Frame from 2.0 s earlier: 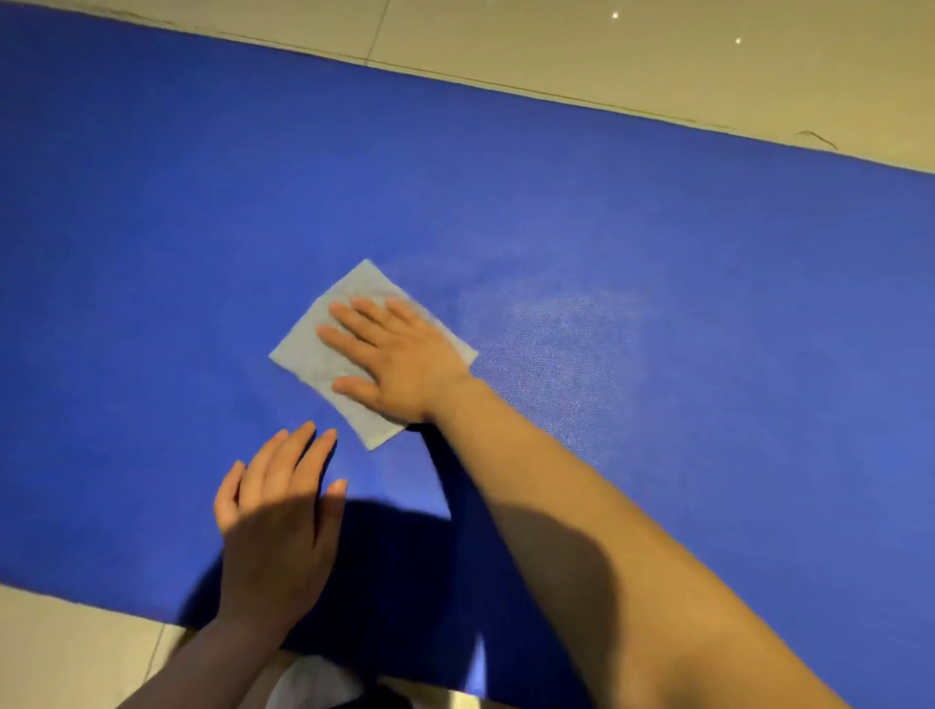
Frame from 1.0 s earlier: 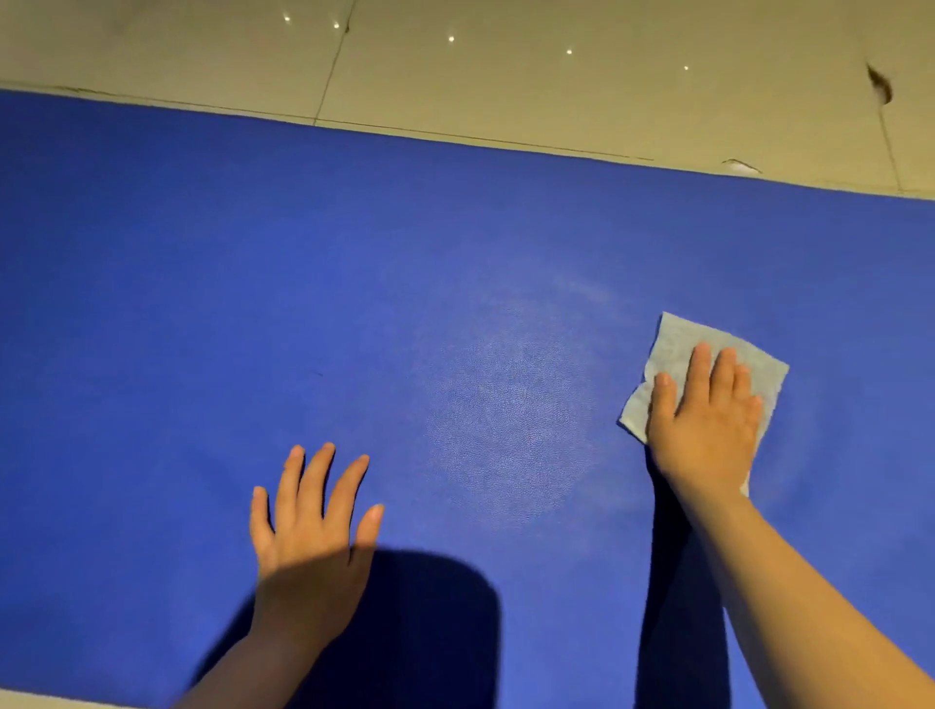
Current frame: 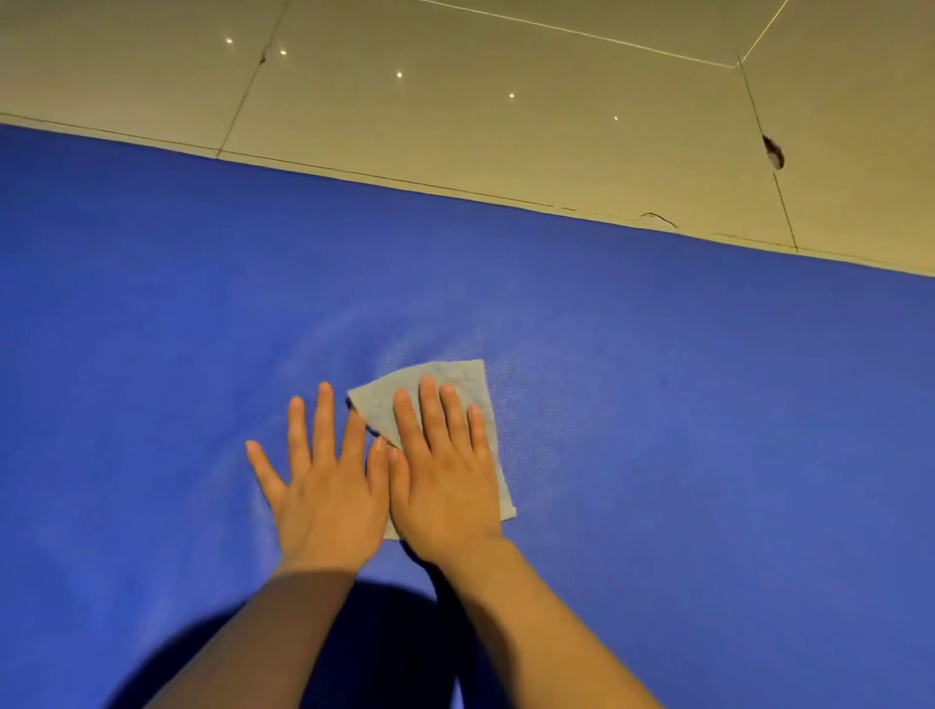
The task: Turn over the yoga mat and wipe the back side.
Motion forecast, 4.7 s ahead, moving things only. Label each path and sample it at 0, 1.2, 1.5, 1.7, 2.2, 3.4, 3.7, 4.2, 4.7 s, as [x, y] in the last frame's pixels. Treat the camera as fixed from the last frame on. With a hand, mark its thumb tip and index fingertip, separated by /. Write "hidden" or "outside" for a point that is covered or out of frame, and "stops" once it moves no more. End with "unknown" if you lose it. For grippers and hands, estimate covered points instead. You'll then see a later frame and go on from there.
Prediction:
light grey cleaning wipe: [437, 446] [634, 274] [446, 264] [545, 256] [262, 255] [471, 305] [471, 305] [239, 291] [491, 371]
left hand: [381, 442]/[361, 412] [387, 437]/[356, 403] [390, 447]/[359, 404] [384, 444]/[356, 404] [381, 441]/[355, 399] [396, 439]/[361, 405] [449, 358]/[422, 321] [305, 285]/[278, 240] [541, 380]/[537, 342]
right hand: [391, 446]/[407, 406] [595, 249]/[642, 237] [405, 265]/[421, 216] [504, 235]/[547, 211] [222, 261]/[223, 207] [558, 378]/[591, 351] stops

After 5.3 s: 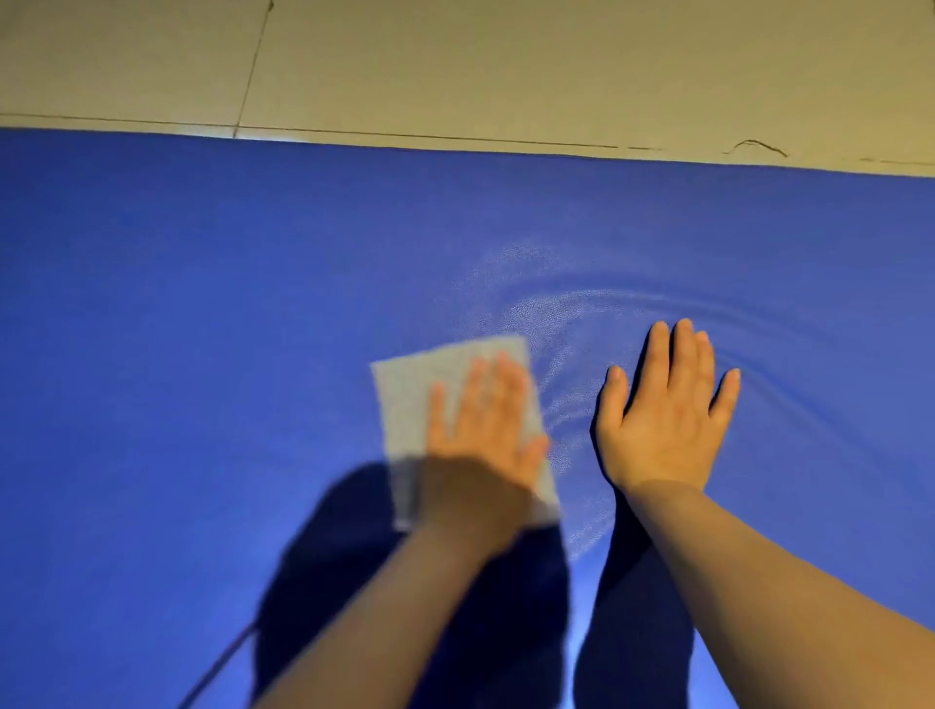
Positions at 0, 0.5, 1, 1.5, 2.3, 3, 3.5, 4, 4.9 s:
light grey cleaning wipe: [463, 440] [227, 523] [543, 652] [568, 659] outside outside outside outside outside
blue yoga mat: [314, 431] [314, 431] [314, 431] [314, 431] [314, 431] [384, 420] [350, 384] [336, 434] [368, 457]
left hand: [528, 424]/[502, 373] [292, 477]/[253, 431] [638, 700]/[614, 590] outside/[407, 614] outside outside outside outside outside
right hand: [623, 371]/[667, 330] [621, 366]/[664, 322] [651, 570]/[629, 489] outside/[523, 601] outside outside outside outside outside

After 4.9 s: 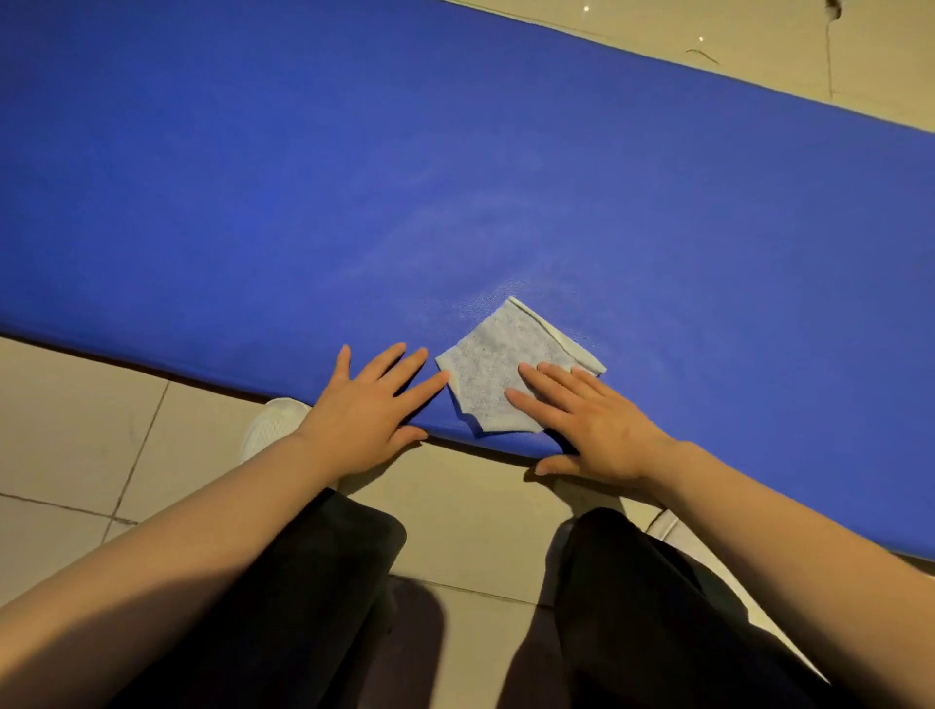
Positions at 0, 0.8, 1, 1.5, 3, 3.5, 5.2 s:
light grey cleaning wipe: [519, 370] [550, 392] [526, 381] [688, 399] [735, 423] [510, 397] [529, 368]
left hand: [424, 437]/[441, 370] [422, 440]/[437, 391] [417, 436]/[421, 396] [394, 414]/[396, 367] [406, 416]/[397, 368] [421, 428]/[416, 382] [420, 426]/[418, 399]
right hand: [529, 468]/[511, 390] [538, 459]/[546, 402] [481, 406]/[487, 357] [649, 398]/[666, 362] [680, 417]/[703, 383] [491, 428]/[470, 388] [502, 375]/[499, 337]

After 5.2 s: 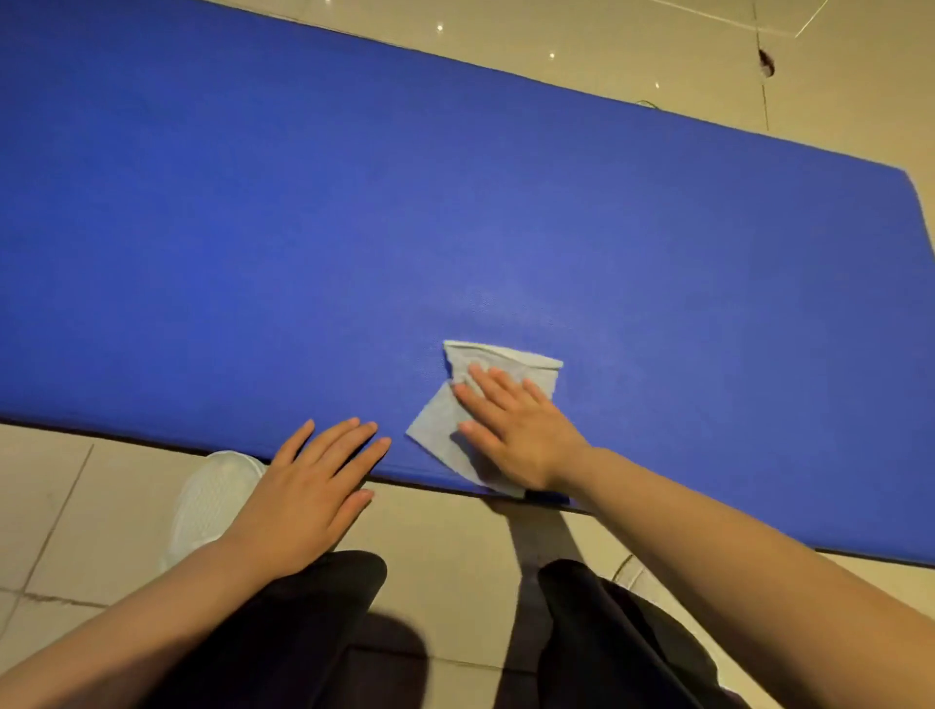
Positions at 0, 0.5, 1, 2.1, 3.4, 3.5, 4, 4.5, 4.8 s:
light grey cleaning wipe: [485, 415] [448, 413] [661, 397] [481, 398] [693, 419] [671, 418] [614, 423] [465, 412] [628, 337]
left hand: [370, 480]/[371, 449] [372, 476]/[372, 468] [376, 474]/[383, 445] [378, 482]/[389, 409] [376, 475]/[388, 406] [382, 470]/[390, 404] [329, 460]/[328, 420] [345, 441]/[328, 431] [406, 422]/[395, 389]
right hand: [455, 426]/[455, 382] [404, 417]/[416, 382] [598, 399]/[629, 362] [451, 415]/[436, 377] [653, 427]/[668, 384] [617, 413]/[638, 380] [580, 447]/[578, 402] [436, 448]/[417, 402] [590, 352]/[606, 312]

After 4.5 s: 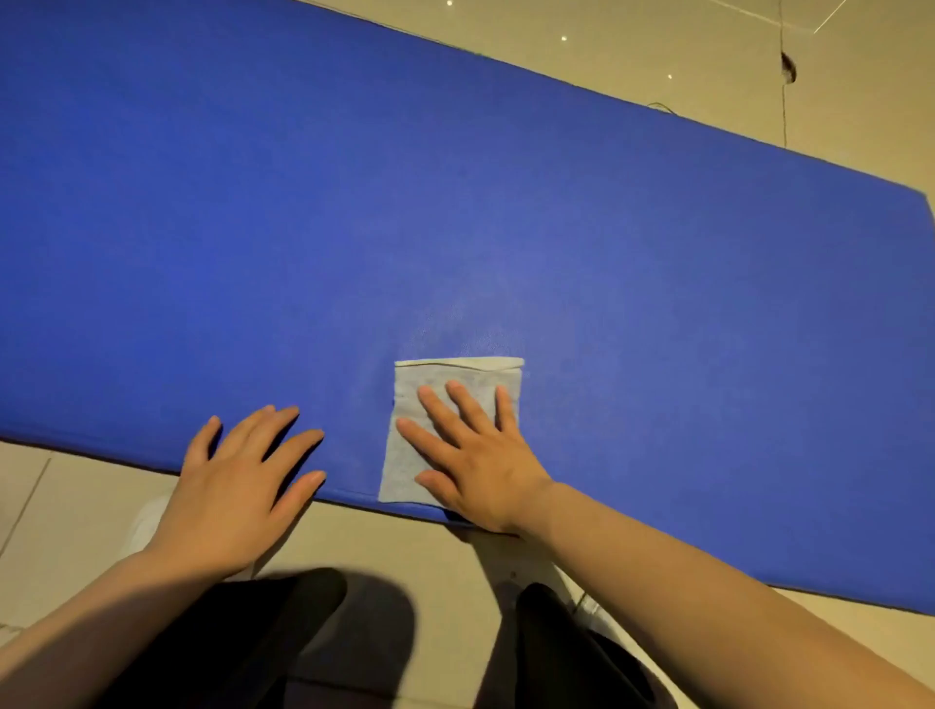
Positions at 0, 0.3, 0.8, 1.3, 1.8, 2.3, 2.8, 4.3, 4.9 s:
light grey cleaning wipe: [453, 434] [629, 361] [518, 310] [713, 323] [626, 281] [538, 282] [746, 285] [667, 148] [589, 113]
left hand: [323, 465]/[307, 448] [390, 445]/[381, 404] [444, 388]/[434, 317] [444, 385]/[422, 319] [443, 381]/[425, 316] [464, 299]/[436, 280] [456, 190]/[434, 149] [478, 199]/[446, 141] [489, 154]/[443, 133]
right hand: [421, 474]/[403, 420] [588, 375]/[607, 331] [478, 326]/[480, 286] [665, 313]/[695, 291] [585, 300]/[603, 260] [495, 299]/[500, 259] [691, 281]/[723, 260] [621, 156]/[645, 128] [554, 114]/[571, 80]

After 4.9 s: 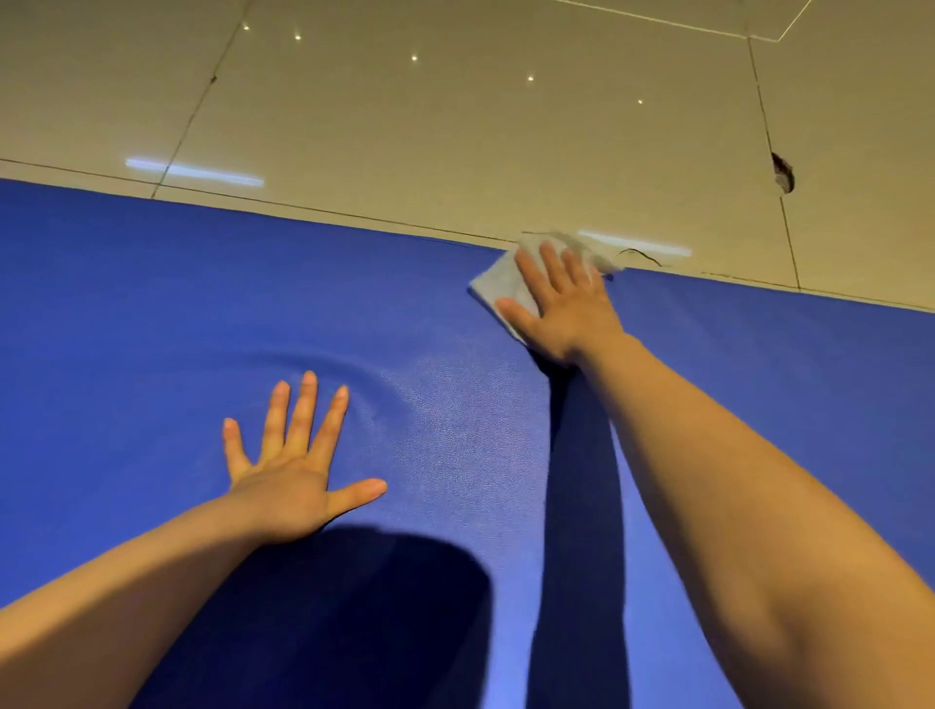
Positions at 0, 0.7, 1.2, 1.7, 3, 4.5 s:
light grey cleaning wipe: [545, 292] [522, 354] [770, 463] [795, 693] outside outside
left hand: [387, 475]/[342, 386] [407, 479]/[353, 382] [394, 480]/[346, 384] [396, 560]/[367, 485] outside outside
right hand: [500, 303]/[518, 250] [481, 389]/[492, 328] [723, 487]/[750, 427] outside/[765, 632] outside outside

